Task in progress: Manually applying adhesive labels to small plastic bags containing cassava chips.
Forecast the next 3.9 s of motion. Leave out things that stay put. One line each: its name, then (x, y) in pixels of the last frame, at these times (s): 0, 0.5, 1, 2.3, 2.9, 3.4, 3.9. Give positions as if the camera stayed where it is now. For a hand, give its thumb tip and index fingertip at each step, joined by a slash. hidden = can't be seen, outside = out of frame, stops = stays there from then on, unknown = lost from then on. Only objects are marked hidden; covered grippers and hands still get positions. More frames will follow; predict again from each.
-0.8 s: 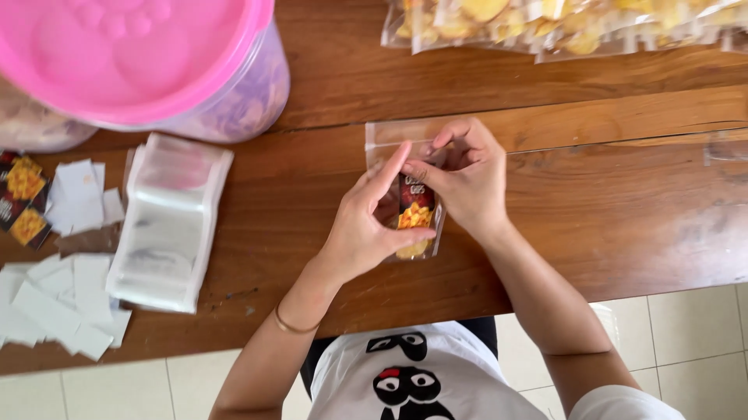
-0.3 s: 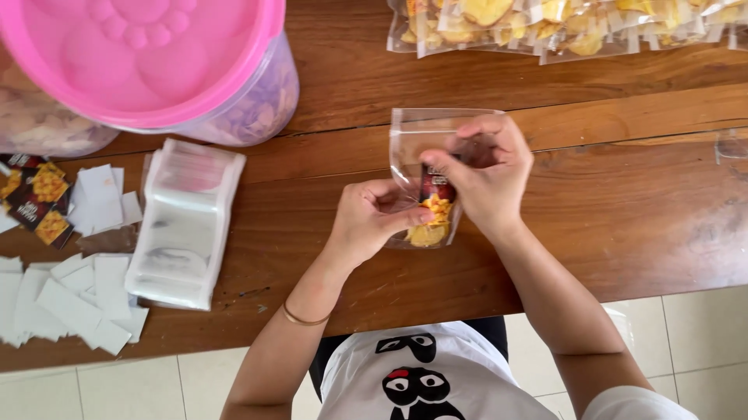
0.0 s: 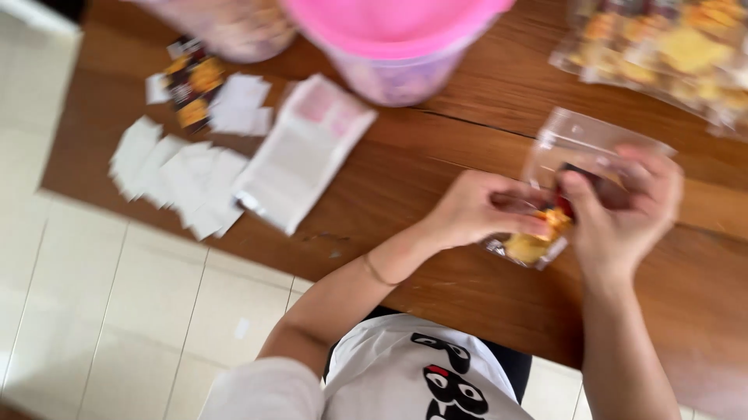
small labeled plastic bag of cassava chips: (569, 192) (516, 126) outside hidden hidden outside outside
left hand: (548, 236)/(547, 196) (510, 163)/(487, 153) (731, 227)/(731, 135) (417, 396)/(414, 380) (241, 230)/(193, 174) (239, 226)/(222, 148) (229, 155)/(226, 118)
right hand: (574, 164)/(618, 157) (556, 171)/(550, 174) outside (443, 249)/(442, 250) (601, 205)/(598, 208) outside outside

